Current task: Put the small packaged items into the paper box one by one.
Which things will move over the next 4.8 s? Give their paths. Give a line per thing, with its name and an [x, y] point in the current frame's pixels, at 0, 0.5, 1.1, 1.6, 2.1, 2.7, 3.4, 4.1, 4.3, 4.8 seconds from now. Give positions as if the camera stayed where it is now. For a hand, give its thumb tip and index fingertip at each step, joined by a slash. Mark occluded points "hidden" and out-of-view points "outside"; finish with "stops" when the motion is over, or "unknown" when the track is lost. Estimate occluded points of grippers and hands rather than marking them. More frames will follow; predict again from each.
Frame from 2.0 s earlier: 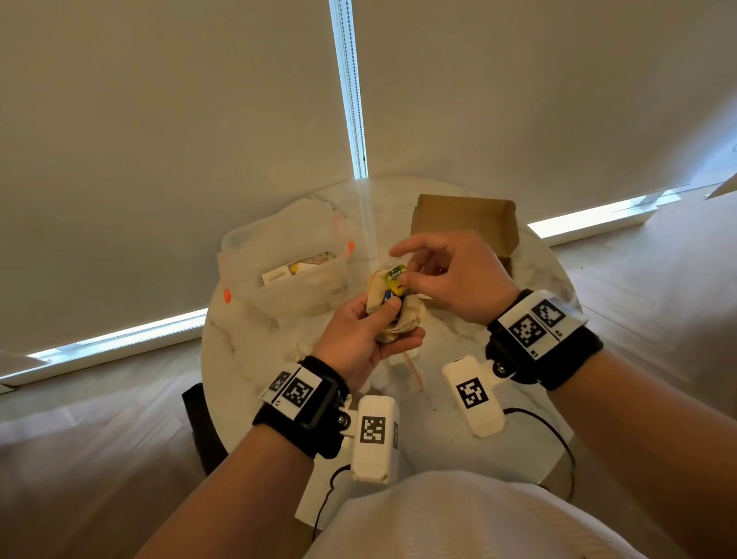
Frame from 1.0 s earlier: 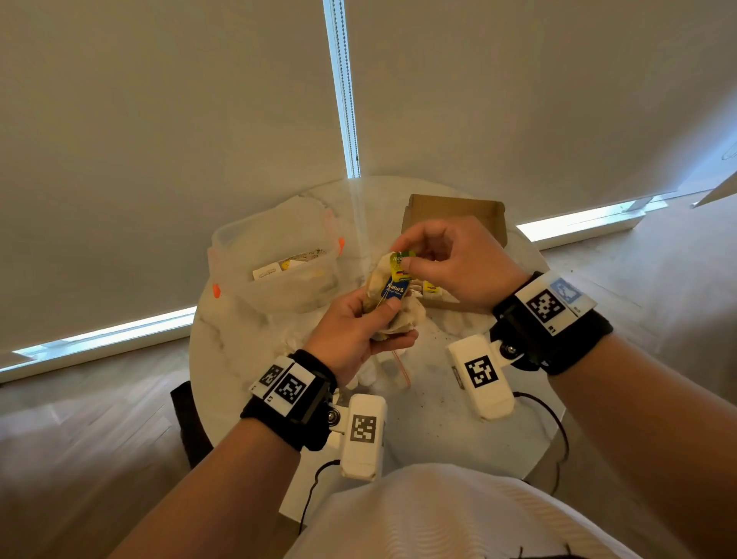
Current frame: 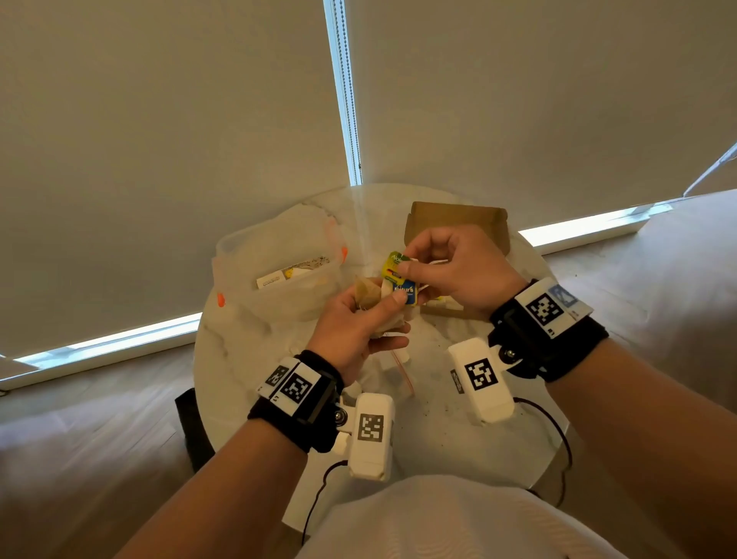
brown tea bag with green-yellow tag: [367, 293] [354, 287] [339, 269] [341, 295] [346, 283] [347, 280] [298, 251] [355, 256] [360, 259] [349, 253]
white tea bag with blue tag: [402, 284] [404, 274] [428, 270] [438, 252] [458, 229] [463, 234] [451, 254] [412, 261] [407, 262] [415, 257]
cream tea bag with yellow tag: hidden hidden hidden hidden hidden [364, 313] [332, 292] [379, 311] [383, 310] [375, 306]
left hand: [403, 292]/[404, 288] [380, 280]/[388, 277] [363, 265]/[375, 267] [347, 266]/[360, 269] [366, 296]/[376, 297] [369, 318]/[375, 286] [315, 255]/[330, 261] [389, 268]/[387, 271] [391, 270]/[391, 271] [381, 262]/[384, 267]
right hand: [398, 266]/[403, 263] [403, 278]/[402, 273] [429, 272]/[429, 264] [442, 243]/[440, 241] [465, 216]/[455, 206] [467, 219]/[460, 214] [456, 238]/[449, 235] [414, 246]/[414, 254] [412, 245]/[411, 254] [419, 243]/[432, 236]

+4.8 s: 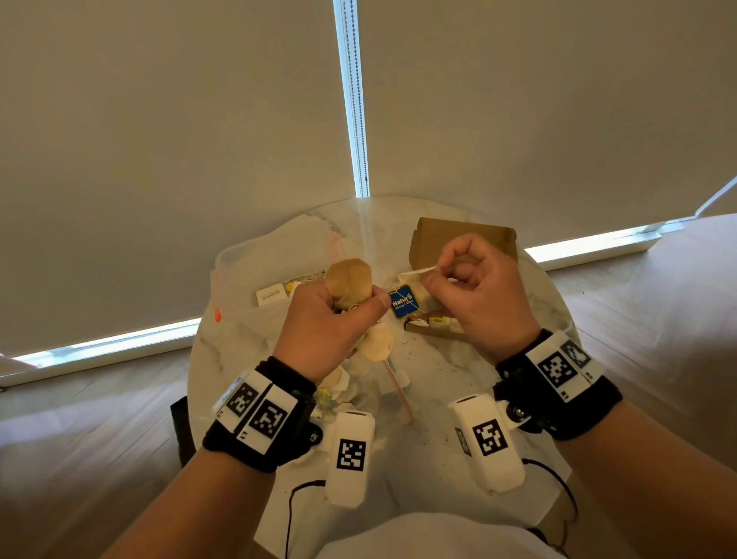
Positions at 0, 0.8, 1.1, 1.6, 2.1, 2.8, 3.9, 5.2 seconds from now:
brown tea bag with green-yellow tag: [349, 282] [343, 271] [346, 281] [347, 281] [353, 284] [347, 281] [302, 269] [336, 237]
white tea bag with blue tag: [419, 289] [402, 294] [402, 296] [398, 315] [397, 323] [400, 307] [414, 280] [388, 251]
cream tea bag with yellow tag: [374, 341] [372, 333] [369, 335] [367, 343] [364, 349] [364, 340] [323, 326] [351, 287]
left hand: [383, 293]/[386, 300] [380, 282]/[380, 282] [376, 286]/[375, 303] [381, 291]/[373, 310] [384, 302]/[365, 320] [375, 295]/[351, 318] [339, 274]/[336, 286] [368, 241]/[367, 242]
right hand: [424, 275]/[438, 269] [409, 289]/[404, 281] [408, 290]/[406, 287] [402, 304]/[397, 301] [401, 315]/[397, 310] [405, 297]/[399, 297] [416, 275]/[416, 268] [391, 319]/[385, 321]

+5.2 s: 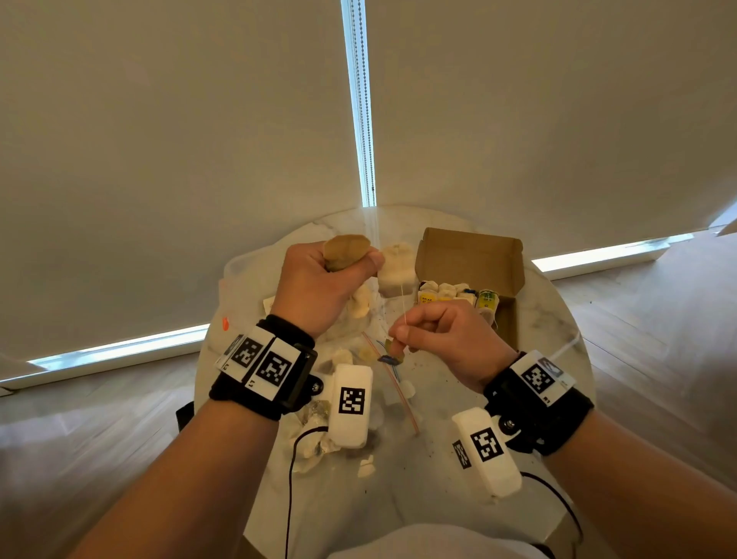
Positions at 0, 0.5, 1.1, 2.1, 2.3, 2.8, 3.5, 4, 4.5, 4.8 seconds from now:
brown tea bag with green-yellow tag: [346, 251] [343, 251] [354, 256] [344, 246] [344, 240] [331, 221] [332, 226] [333, 218] [328, 218] [326, 221]
white tea bag with blue tag: [396, 265] [391, 273] [399, 275] [393, 267] [393, 265] [384, 250] [378, 255] [381, 248] [381, 248] [374, 249]
cream tea bag with yellow tag: [359, 301] [357, 300] [365, 305] [358, 297] [357, 294] [345, 281] [345, 286] [346, 281] [343, 284] [338, 285]
left hand: [376, 256]/[376, 257] [370, 256]/[370, 258] [382, 262]/[383, 265] [374, 253]/[376, 254] [375, 248]/[375, 251] [366, 230]/[365, 234] [361, 237]/[361, 243] [361, 230]/[354, 240] stops
right hand: [398, 333]/[393, 335] [411, 345]/[412, 361] [405, 326]/[396, 329] [411, 349]/[405, 343] [402, 371]/[394, 341] [392, 375]/[378, 348] [395, 366]/[376, 345] [398, 360]/[378, 348] [402, 340]/[389, 339] [408, 328]/[396, 323]

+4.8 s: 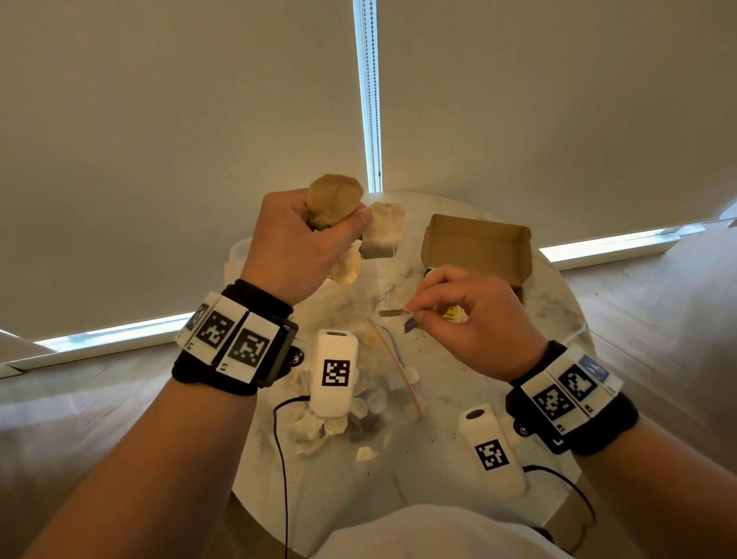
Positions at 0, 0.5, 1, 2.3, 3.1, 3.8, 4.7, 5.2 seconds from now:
brown tea bag with green-yellow tag: [334, 199] [351, 192] [347, 182] [334, 195] [362, 218] [368, 238] [394, 214] [412, 259]
white tea bag with blue tag: [382, 229] [402, 227] [398, 219] [389, 218] [415, 251] [408, 281] [413, 300] [410, 291]
cream tea bag with yellow tag: [346, 265] [359, 264] [354, 255] [352, 253] [371, 280] [382, 293] [387, 317] [382, 306]
left hand: [365, 211]/[362, 217] [380, 204]/[381, 210] [376, 195]/[377, 199] [367, 201]/[371, 205] [393, 232]/[395, 234] [392, 248]/[391, 256] [414, 278]/[409, 279] [408, 268]/[408, 265]
right hand: [415, 311]/[403, 305] [406, 274]/[395, 270] [400, 269]/[389, 273] [408, 321]/[404, 311] [410, 249]/[410, 244] [423, 262]/[417, 245] [410, 197]/[404, 192] [419, 265]/[411, 262]

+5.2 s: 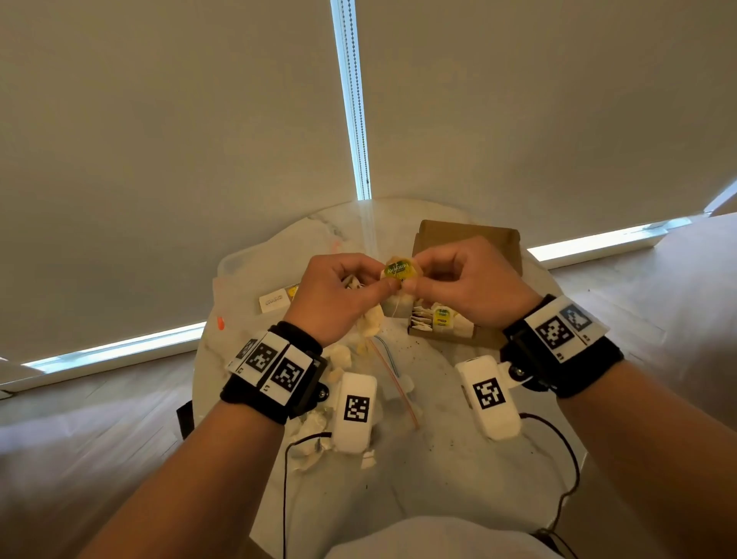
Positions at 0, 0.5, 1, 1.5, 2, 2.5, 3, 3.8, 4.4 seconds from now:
brown tea bag with green-yellow tag: [398, 272] [496, 277] [483, 312] [480, 309] hidden hidden hidden hidden hidden
white tea bag with blue tag: [397, 304] hidden hidden hidden [374, 304] [370, 312] hidden hidden hidden
cream tea bag with yellow tag: [370, 320] [380, 310] [382, 305] [384, 299] [390, 292] [403, 270] [404, 286] [374, 297] [389, 300]
left hand: [395, 281]/[394, 278] [401, 267]/[400, 270] [401, 266]/[401, 269] [385, 248]/[393, 268] [365, 254]/[390, 277] [381, 309]/[381, 287] [371, 278]/[371, 281] [359, 295]/[366, 252] [371, 271]/[378, 270]
right hand: [405, 278]/[397, 275] [501, 274]/[500, 265] [491, 316]/[488, 309] [484, 307]/[492, 305] [390, 285]/[395, 287] [419, 264]/[415, 259] [410, 271]/[410, 275] [381, 287]/[376, 288] [390, 273]/[382, 275]

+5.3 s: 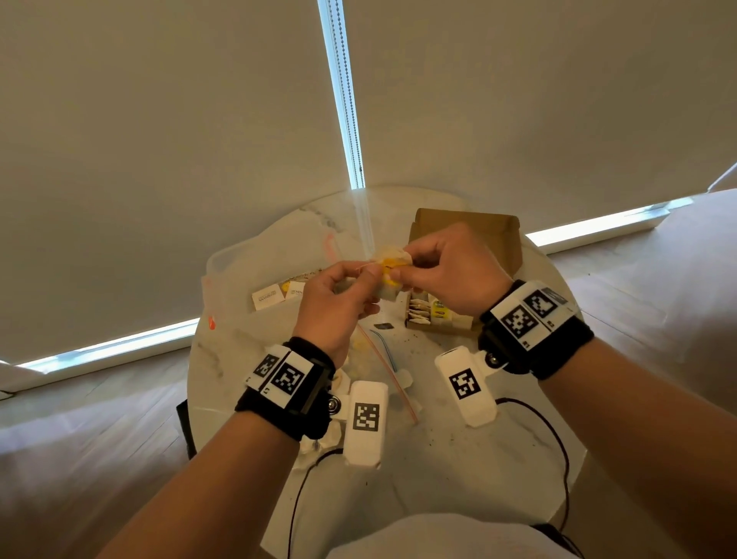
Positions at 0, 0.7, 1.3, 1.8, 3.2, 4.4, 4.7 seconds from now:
white tea bag with blue tag: hidden hidden [365, 277] [372, 285] [372, 298] [387, 261] [390, 264]
cream tea bag with yellow tag: [393, 274] [483, 314] [477, 311] hidden hidden hidden hidden
left hand: [376, 269]/[379, 268] [379, 284]/[390, 270] [368, 289]/[385, 263] [371, 289]/[374, 257] [372, 277]/[382, 272] [371, 250]/[374, 246] [371, 252]/[374, 248]
right hand: [387, 268]/[387, 266] [485, 309]/[485, 307] [479, 310]/[494, 306] [426, 256]/[423, 255] [389, 297]/[388, 287] [404, 353]/[381, 343] [398, 340]/[395, 337]

